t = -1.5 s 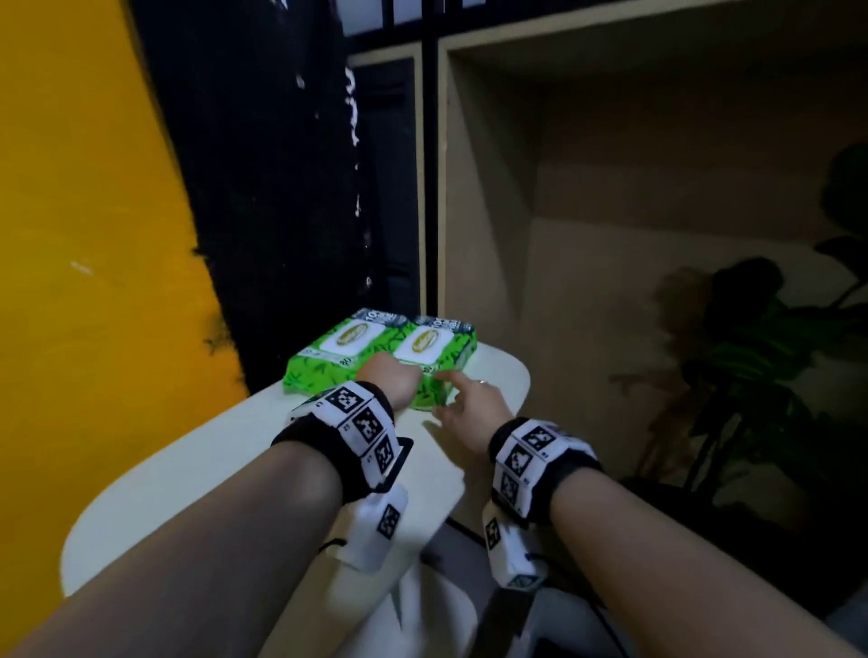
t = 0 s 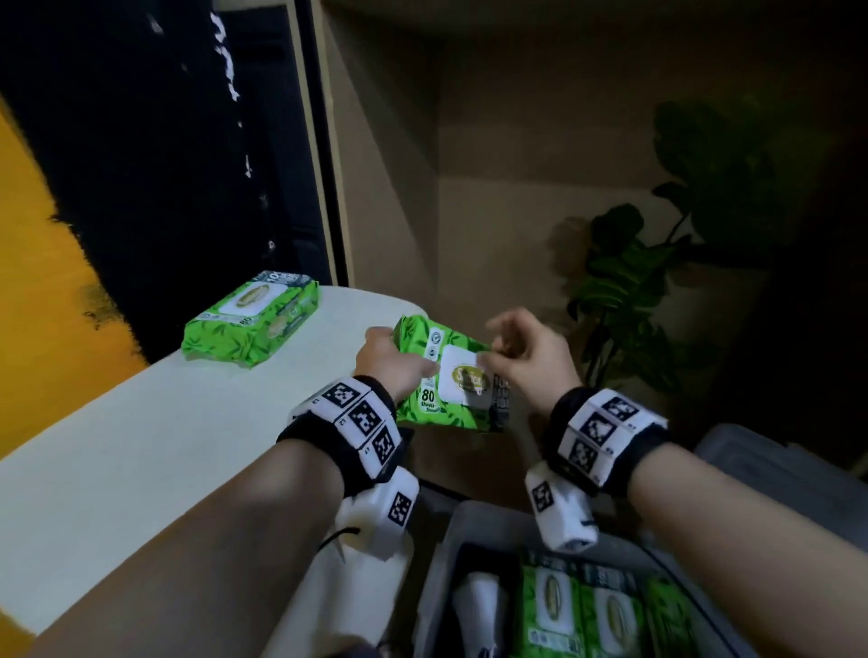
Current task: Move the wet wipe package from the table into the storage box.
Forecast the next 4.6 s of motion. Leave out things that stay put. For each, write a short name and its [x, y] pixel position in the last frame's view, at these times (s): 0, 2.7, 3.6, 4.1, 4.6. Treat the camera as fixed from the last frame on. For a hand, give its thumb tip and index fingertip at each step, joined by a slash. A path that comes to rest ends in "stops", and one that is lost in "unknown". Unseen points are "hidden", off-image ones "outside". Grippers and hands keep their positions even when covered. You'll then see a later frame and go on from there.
green wet wipe package: [453, 377] outside hidden hidden hidden
green wet wipe package: [252, 316] hidden [263, 309] [252, 310] [272, 326]
left hand: [436, 363]/[396, 335] [453, 592]/[446, 599] [254, 320]/[238, 337] [260, 340]/[238, 340] [282, 357]/[288, 376]
right hand: [475, 359]/[480, 334] outside [373, 392]/[362, 371] [337, 422]/[327, 391] [335, 423]/[329, 390]

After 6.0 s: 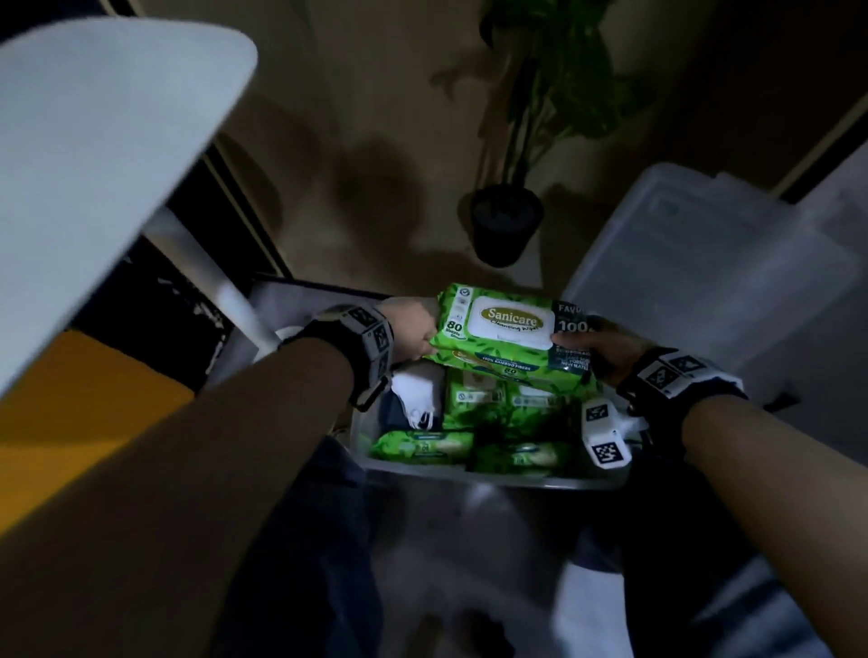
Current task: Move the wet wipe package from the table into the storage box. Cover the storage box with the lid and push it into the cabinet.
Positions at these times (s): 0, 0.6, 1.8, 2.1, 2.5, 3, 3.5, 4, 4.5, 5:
green wet wipe package: [513, 335] [517, 432] [546, 444] [546, 444] [546, 444] [546, 444] [546, 444] hidden hidden hidden
translucent plastic lid: [712, 285] [712, 285] [712, 285] [687, 279] [671, 287] [697, 159] [584, 230] [502, 367] [495, 390] [489, 411]
left hand: [438, 346]/[412, 348] [475, 435]/[479, 396] [500, 425]/[484, 408] [511, 411]/[502, 407] [523, 414]/[513, 413] [511, 343]/[492, 337] [412, 302]/[393, 315] [361, 347]/[339, 348] unknown
right hand: [552, 344]/[535, 330] [566, 416]/[558, 401] [639, 274]/[647, 257] [744, 232]/[808, 185] [714, 253]/[762, 216] [787, 109]/[834, 63] [789, 171]/[835, 161] [642, 360]/[663, 362] unknown

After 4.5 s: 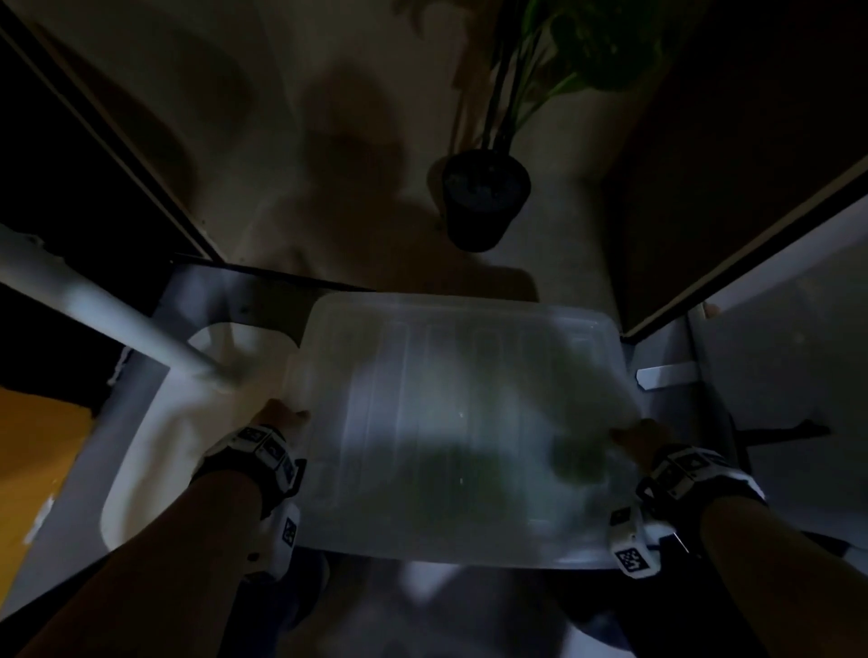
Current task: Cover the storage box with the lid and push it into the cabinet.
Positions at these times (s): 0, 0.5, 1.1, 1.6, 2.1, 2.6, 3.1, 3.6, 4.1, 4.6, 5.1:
clear plastic storage box: [458, 448] [458, 448] [458, 448] [458, 448] [458, 448] [458, 448] [458, 448] [457, 437] [455, 433] [453, 429] [461, 441]

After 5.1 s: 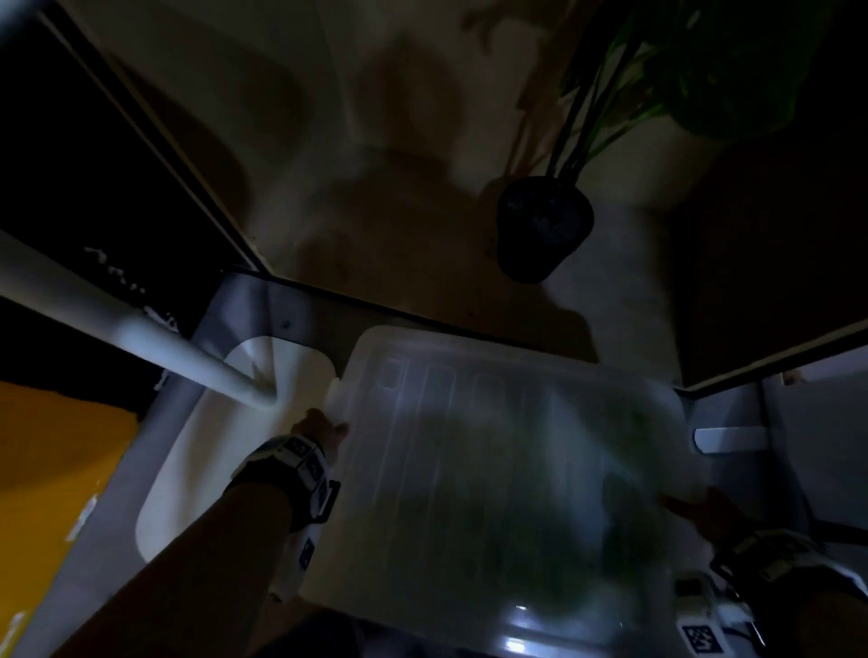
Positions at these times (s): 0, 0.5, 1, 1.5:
translucent plastic lid: [502, 491] [592, 549] hidden hidden
clear plastic storage box: [499, 509] [582, 583] hidden hidden
left hand: [345, 422]/[315, 423] [299, 401]/[255, 407] unknown
right hand: [638, 501]/[681, 507] outside unknown

